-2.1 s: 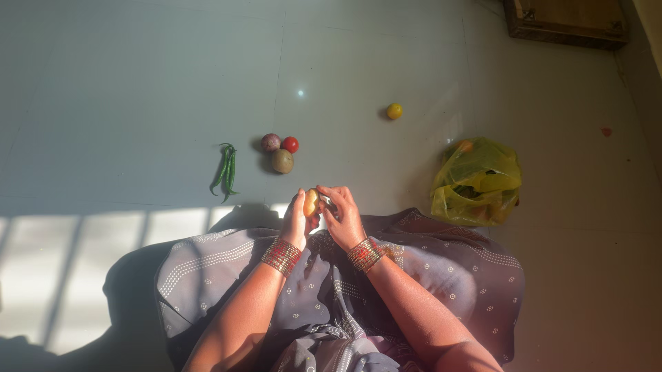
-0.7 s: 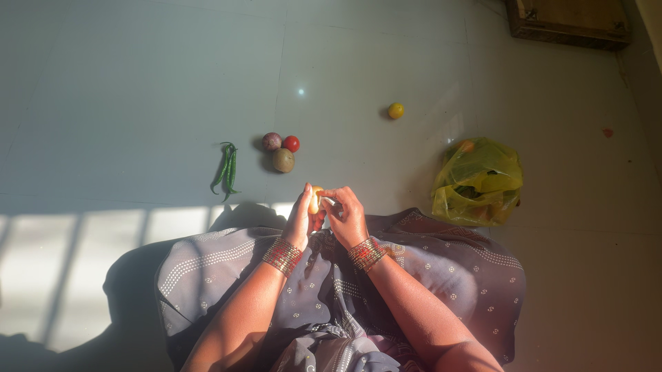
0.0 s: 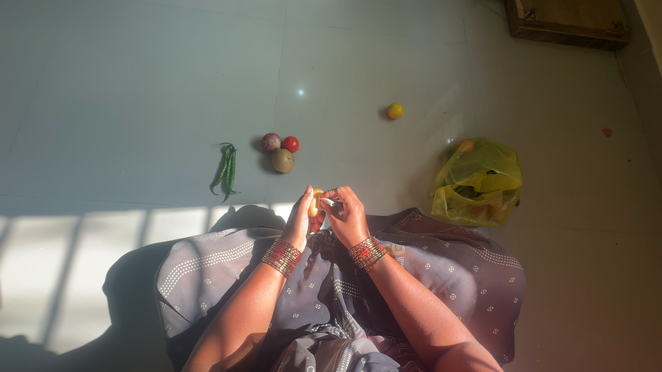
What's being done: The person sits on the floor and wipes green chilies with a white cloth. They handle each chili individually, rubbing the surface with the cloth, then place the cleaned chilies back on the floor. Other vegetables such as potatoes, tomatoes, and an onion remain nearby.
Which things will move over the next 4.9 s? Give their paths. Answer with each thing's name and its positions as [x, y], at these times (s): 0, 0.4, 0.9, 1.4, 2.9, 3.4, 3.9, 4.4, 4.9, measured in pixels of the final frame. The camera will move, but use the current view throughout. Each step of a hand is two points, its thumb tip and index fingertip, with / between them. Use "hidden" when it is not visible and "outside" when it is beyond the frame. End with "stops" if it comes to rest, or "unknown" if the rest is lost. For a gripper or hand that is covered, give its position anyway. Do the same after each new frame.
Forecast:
small oval potato: [316, 202] [317, 205] [319, 207] [269, 170] [263, 161] stops
long green chili: hidden hidden hidden hidden hidden hidden hidden [410, 202] [339, 209]
left hand: [308, 188]/[323, 200] [312, 191]/[324, 205] [313, 195]/[325, 208] [277, 171]/[267, 161] [292, 182]/[280, 168] [312, 200]/[303, 184] [316, 199]/[307, 184] [335, 213]/[333, 205] [316, 211]/[319, 201]
right hand: [321, 203]/[324, 197] [326, 200]/[327, 195] [332, 201]/[331, 194] [330, 205]/[330, 200] [456, 187]/[459, 186] [440, 181]/[449, 177] [484, 162]/[481, 172] [402, 200]/[410, 214] [359, 184]/[349, 193]

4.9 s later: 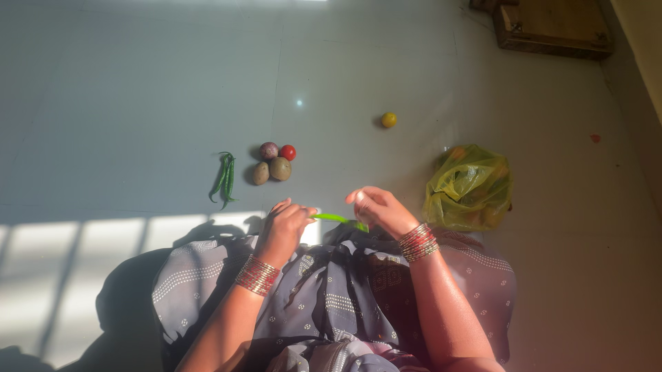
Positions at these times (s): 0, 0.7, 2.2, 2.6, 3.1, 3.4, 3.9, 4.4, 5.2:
small white cloth: hidden [357, 196] [358, 193] [337, 203] [358, 192] [337, 203] [345, 198] [359, 191] [344, 200]
long green chili: [335, 218] [323, 190] [344, 214] [340, 196] [347, 212] [341, 196] [345, 201] [345, 208] [342, 201]
left hand: [312, 220]/[315, 211] [313, 214]/[314, 207] [327, 231]/[331, 228] [320, 223]/[325, 216] [337, 228]/[335, 223] [322, 220]/[326, 215] [331, 218]/[332, 215] [336, 222]/[332, 222] [327, 216]/[332, 227]
right hand: [355, 194]/[345, 202] [367, 195]/[359, 187] [359, 192]/[351, 183] [336, 205]/[327, 201] [361, 192]/[357, 189] [339, 206]/[329, 203] [348, 202]/[339, 199] [362, 192]/[353, 188] [348, 202]/[339, 197]

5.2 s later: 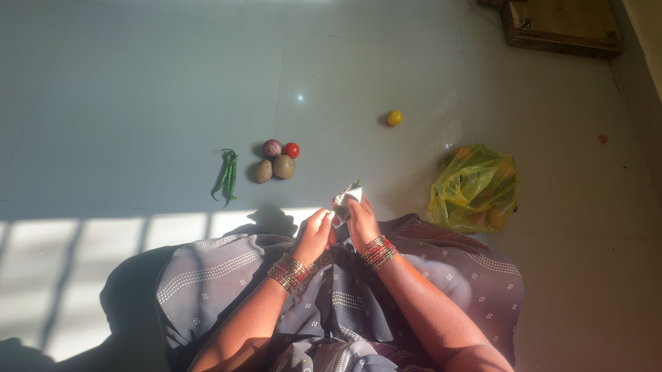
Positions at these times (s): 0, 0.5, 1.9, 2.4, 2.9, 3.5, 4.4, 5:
small white cloth: [349, 198] [359, 191] [354, 194] [364, 188] [347, 196] [345, 197] [358, 192] [356, 194]
left hand: [331, 215]/[336, 225] [338, 219]/[336, 219] [334, 226]/[343, 225] [345, 221]/[343, 231] [332, 214]/[335, 228] [331, 213]/[338, 221] [337, 222]/[341, 218] [343, 223]/[342, 235]
right hand: [353, 201]/[344, 195] [362, 195]/[355, 191] [357, 195]/[350, 193] [369, 189]/[360, 185] [351, 200]/[343, 196] [346, 204]/[337, 199] [365, 188]/[357, 186] [363, 191]/[354, 190]

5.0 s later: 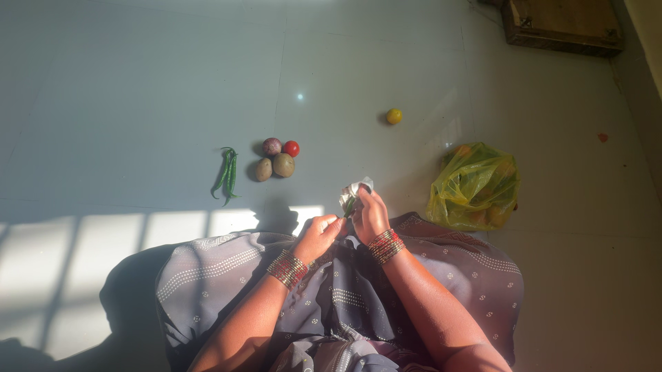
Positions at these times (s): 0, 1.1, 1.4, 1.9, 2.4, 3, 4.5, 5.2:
small white cloth: [356, 191] [342, 195] [364, 185] [355, 191] [345, 195] [339, 197] [346, 194] [350, 194]
long green chili: [350, 207] [348, 189] [352, 203] [347, 203] [344, 190] [341, 189] [350, 192] [350, 193]
left hand: [343, 220]/[342, 232] [330, 208]/[334, 222] [340, 216]/[344, 226] [334, 211]/[340, 225] [324, 212]/[334, 219] [327, 214]/[335, 219] [332, 208]/[337, 224] [333, 211]/[337, 223]
right hand: [362, 188]/[354, 187] [341, 201]/[331, 198] [365, 190]/[357, 183] [358, 195]/[352, 189] [344, 203]/[335, 201] [338, 204]/[332, 200] [349, 200]/[340, 197] [352, 201]/[343, 194]

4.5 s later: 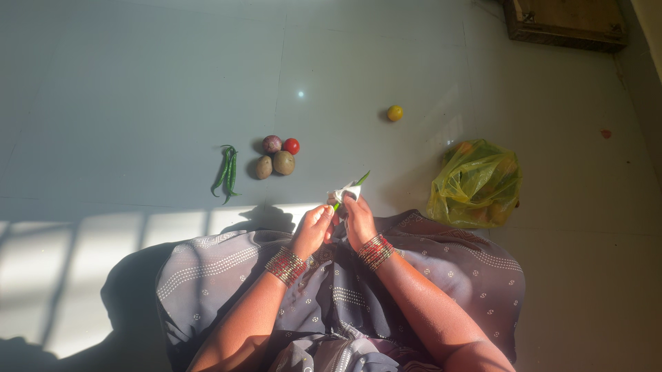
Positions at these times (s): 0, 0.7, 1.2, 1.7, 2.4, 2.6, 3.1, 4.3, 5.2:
small white cloth: [345, 193] [349, 193] [342, 195] [357, 190] [355, 189] [343, 194] [357, 187] [324, 210] [339, 197]
long green chili: [350, 191] [349, 192] [344, 189] [347, 206] [349, 206] [346, 185] [352, 201] [302, 199] [316, 199]
left hand: [331, 208]/[336, 224] [332, 210]/[337, 223] [324, 213]/[334, 220] [333, 220]/[341, 221] [338, 221]/[345, 225] [330, 213]/[334, 225] [336, 216]/[331, 212] [282, 183]/[281, 190] [303, 192]/[298, 193]
right hand: [348, 199]/[340, 196] [351, 201]/[342, 194] [339, 206]/[330, 202] [360, 194]/[353, 189] [359, 192]/[349, 191] [342, 199]/[334, 200] [358, 193]/[350, 187] [337, 221]/[331, 212] [348, 209]/[338, 201]

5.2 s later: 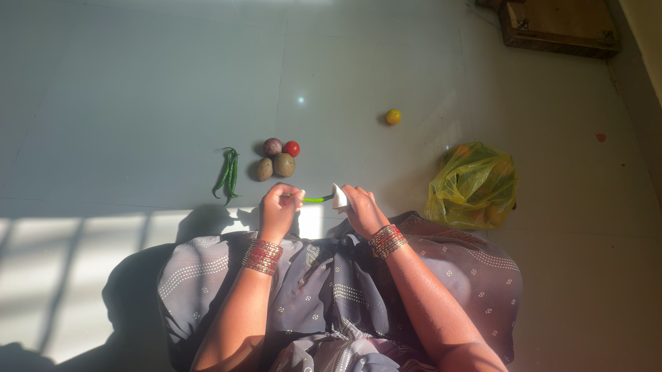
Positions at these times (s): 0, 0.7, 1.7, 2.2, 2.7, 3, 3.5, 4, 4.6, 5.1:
small white cloth: [339, 197] [360, 181] [371, 178] [357, 148] [439, 150] [532, 195] [503, 167] [442, 143] [420, 146] [365, 133]
long green chili: [317, 199] [314, 173] [362, 194] [345, 167] [401, 173] [484, 199] [449, 180] [394, 171] [390, 175] [347, 167]
left hand: [303, 192]/[299, 193] [299, 191]/[301, 187] [285, 230]/[270, 218] [185, 218]/[181, 219] [102, 160]/[95, 169] [109, 186]/[87, 186] [180, 218]/[163, 213] [240, 228]/[226, 209] [329, 289]/[321, 278] [339, 288]/[332, 284]
right hand: [348, 209]/[339, 201] [361, 188]/[353, 179] [369, 181]/[365, 172] [363, 146]/[356, 141] [442, 153]/[432, 144] [536, 191]/[534, 180] [505, 167]/[500, 162] [438, 141]/[431, 137] [421, 147]/[415, 141] [363, 143]/[357, 126]

